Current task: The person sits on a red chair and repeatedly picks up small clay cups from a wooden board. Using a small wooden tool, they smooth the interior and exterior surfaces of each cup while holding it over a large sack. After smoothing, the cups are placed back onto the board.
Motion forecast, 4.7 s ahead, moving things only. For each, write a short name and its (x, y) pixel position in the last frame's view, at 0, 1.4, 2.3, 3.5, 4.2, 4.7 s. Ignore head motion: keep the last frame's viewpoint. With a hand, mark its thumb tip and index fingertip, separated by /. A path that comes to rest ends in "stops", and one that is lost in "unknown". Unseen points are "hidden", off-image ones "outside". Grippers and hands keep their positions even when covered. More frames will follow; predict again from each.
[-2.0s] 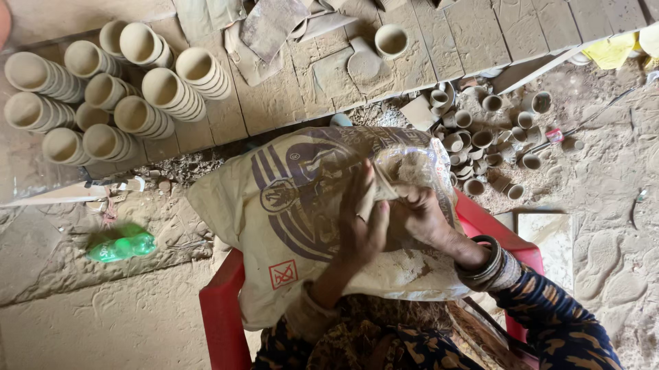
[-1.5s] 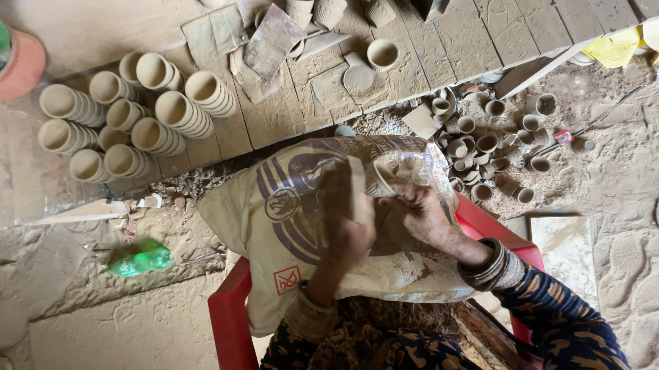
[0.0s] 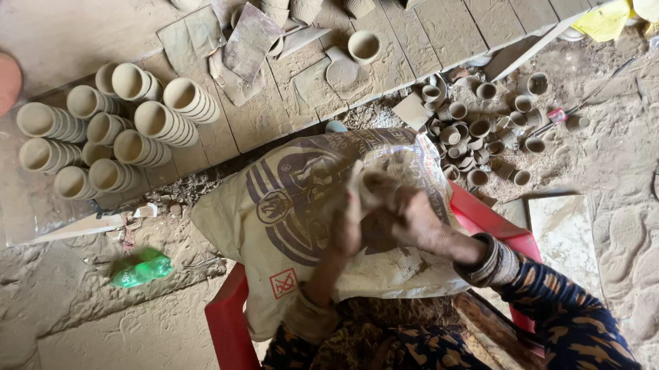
small clay cup: (379, 189) (381, 202) (378, 184) (156, 146) (142, 126) (91, 139)
dusty sandpaper piece: (354, 189) (354, 191) (346, 211) (271, 225) (256, 220) (252, 215)
left hand: (352, 193)/(372, 173) (362, 196)/(352, 168) (315, 180)/(343, 167) (244, 220)/(259, 203) (235, 217)/(246, 204) (229, 215)/(246, 208)
right hand: (369, 210)/(365, 196) (368, 219)/(357, 214) (370, 208)/(364, 206) (181, 171)/(161, 146) (127, 161)/(131, 152) (182, 201)/(171, 188)

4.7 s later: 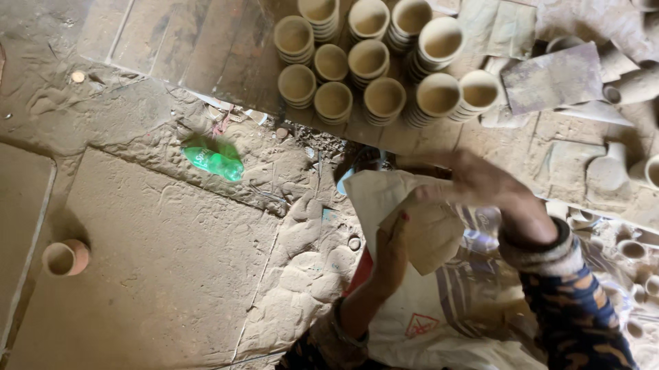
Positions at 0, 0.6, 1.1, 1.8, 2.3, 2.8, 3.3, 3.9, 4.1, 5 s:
dusty sandpaper piece: (426, 232) (483, 218) (484, 215) (487, 213) (505, 218) (504, 214) (499, 215) (495, 219) (494, 214) (496, 213)
stack of clay cups: (433, 100) (433, 100) (402, 93) (292, 128) (193, 4) outside outside stops
stack of clay cups: (475, 95) (475, 95) (475, 95) (475, 95) (475, 95) (475, 95) (475, 95) (348, 56) (234, 13) (221, 25)
left hand: (407, 216)/(419, 218) (415, 135)/(383, 100) (411, 107)/(367, 84) (323, 148)/(252, 124) (221, 20)/(159, 2) (225, 14)/outside (440, 125)/(408, 77) (365, 82)/(308, 45) (263, 30)/(192, 8) (321, 67)/(303, 42)
right hand: (415, 191)/(399, 160) (507, 214)/(502, 211) (510, 217)/(505, 211) (511, 210)/(506, 208) (526, 215)/(521, 213) (525, 208)/(522, 206) (522, 213)/(520, 211) stops

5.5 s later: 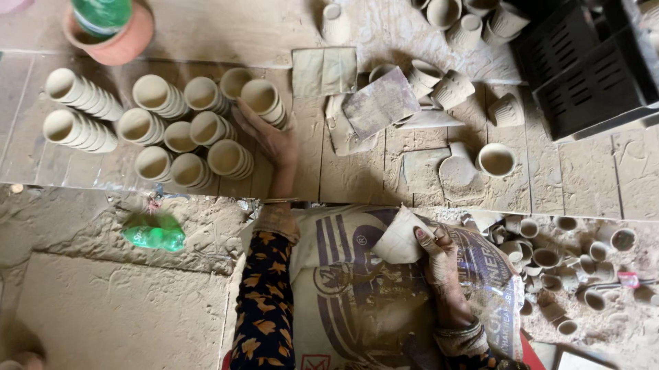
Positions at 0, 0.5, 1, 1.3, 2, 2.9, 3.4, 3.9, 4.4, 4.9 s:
dusty sandpaper piece: (402, 238) (409, 230) (425, 230) (427, 229) (402, 259) (343, 247) (345, 252) (370, 261) (351, 255) (345, 282)
stack of clay cups: (265, 103) (205, 102) (41, 188) (36, 171) (63, 181) stops
small clay cup: (506, 110) (506, 110) (506, 110) (506, 110) (506, 110) (549, 109) (502, 156) (480, 267) hidden hidden
small clay cup: (452, 89) (452, 89) (452, 89) (452, 89) (452, 89) (452, 89) (452, 89) (452, 89) (452, 89) (476, 73)
left hand: (290, 107)/(235, 99) (251, 125)/(169, 115) (55, 189)/(1, 212) (72, 165)/(4, 192) (288, 239)/(286, 218) (337, 260)/(328, 234) (331, 269)/(332, 240) (356, 269)/(360, 245) (342, 266)/(341, 237) (333, 301)/(330, 275)
right hand: (420, 233)/(423, 231) (429, 223)/(438, 223) (440, 221)/(442, 217) (444, 221)/(444, 219) (418, 258)/(421, 246) (541, 128)/(562, 116) (527, 168)/(515, 140) (527, 279)/(495, 263) (536, 205)/(546, 190) (499, 63)/(493, 58)

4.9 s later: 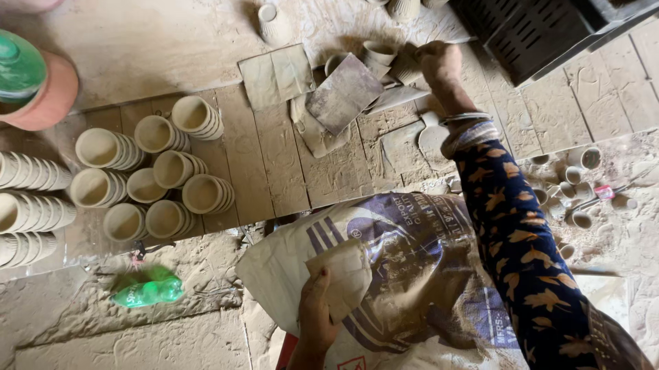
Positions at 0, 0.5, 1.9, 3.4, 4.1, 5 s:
dusty sandpaper piece: (343, 275) (352, 253) (440, 272) (334, 234) (435, 281) (517, 305)
small clay cup: (409, 64) (475, 153) (537, 255) hidden hidden hidden
small clay cup: (378, 59) (378, 59) (378, 59) (484, 105) (556, 272) (493, 294)
left hand: (336, 297)/(327, 272) (340, 270)/(341, 247) (442, 300)/(441, 270) (336, 248)/(337, 232) (440, 306)/(435, 271) (535, 319)/(545, 296)
right hand: (425, 51)/(419, 48) (494, 152)/(470, 129) (542, 248)/(523, 214) (505, 119)/(463, 112) (577, 232)/(525, 257) (479, 274)/(474, 252)

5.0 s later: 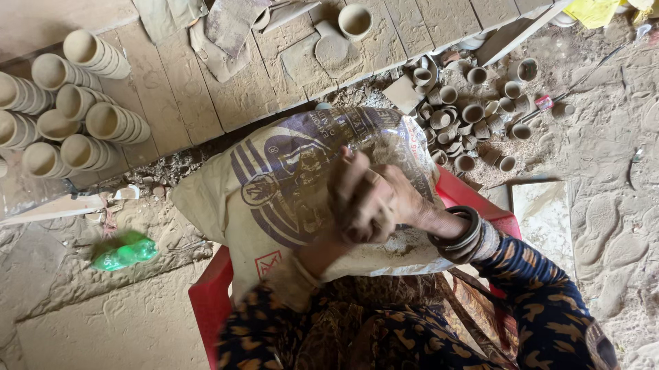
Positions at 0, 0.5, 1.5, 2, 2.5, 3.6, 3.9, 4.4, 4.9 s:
dusty sandpaper piece: (355, 185) (362, 183) (341, 175) (342, 174) (342, 179) (346, 167) (329, 192) (347, 183) (361, 178)
small clay cup: (379, 195) (382, 194) (353, 198) (347, 201) (357, 201) (360, 209) (363, 193) (378, 187) (372, 179)
left hand: (377, 196)/(371, 171) (394, 215)/(394, 188) (355, 182)/(352, 164) (345, 155)/(361, 159) (345, 180)/(355, 165) (348, 177)/(349, 160) (316, 179)/(321, 166) (387, 194)/(391, 179) (364, 195)/(370, 189)
right hand: (360, 178)/(355, 160) (374, 205)/(366, 179) (356, 195)/(357, 179) (347, 200)/(349, 180) (350, 202)/(353, 187) (356, 214)/(359, 209) (384, 175)/(359, 174) (389, 160)/(365, 169) (377, 173)/(367, 159)

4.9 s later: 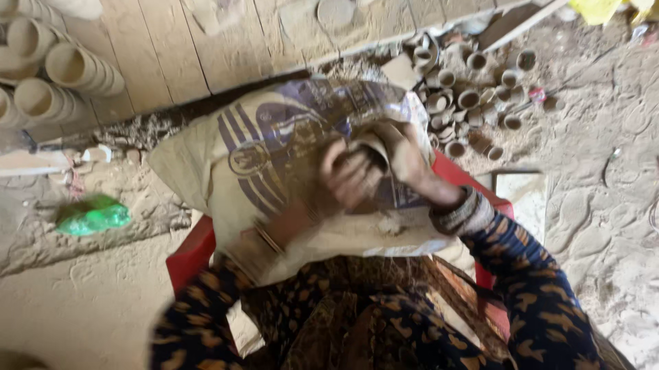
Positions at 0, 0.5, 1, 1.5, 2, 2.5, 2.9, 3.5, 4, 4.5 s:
dusty sandpaper piece: (360, 149) (378, 166) (371, 181) (367, 162) (371, 177) (369, 173) (373, 183) (349, 166) stops
small clay cup: (376, 150) (386, 146) (377, 162) (383, 142) (374, 148) (369, 150) (379, 160) (360, 158) stops
left hand: (362, 168)/(369, 162) (391, 176)/(390, 167) (377, 164)/(374, 160) (382, 179)/(385, 173) (375, 169)/(375, 157) (385, 165)/(376, 154) (387, 175)/(382, 172) (373, 166)/(368, 161) (369, 165)/(362, 160) (357, 166)/(356, 169)
right hand: (377, 145)/(367, 129) (387, 141)/(378, 132) (368, 151)/(354, 138) (385, 142)/(377, 128) (371, 148)/(360, 129) (361, 140)/(361, 117) (371, 137)/(354, 136) (354, 135)/(350, 136) (360, 135)/(350, 141) (360, 139)/(357, 139)

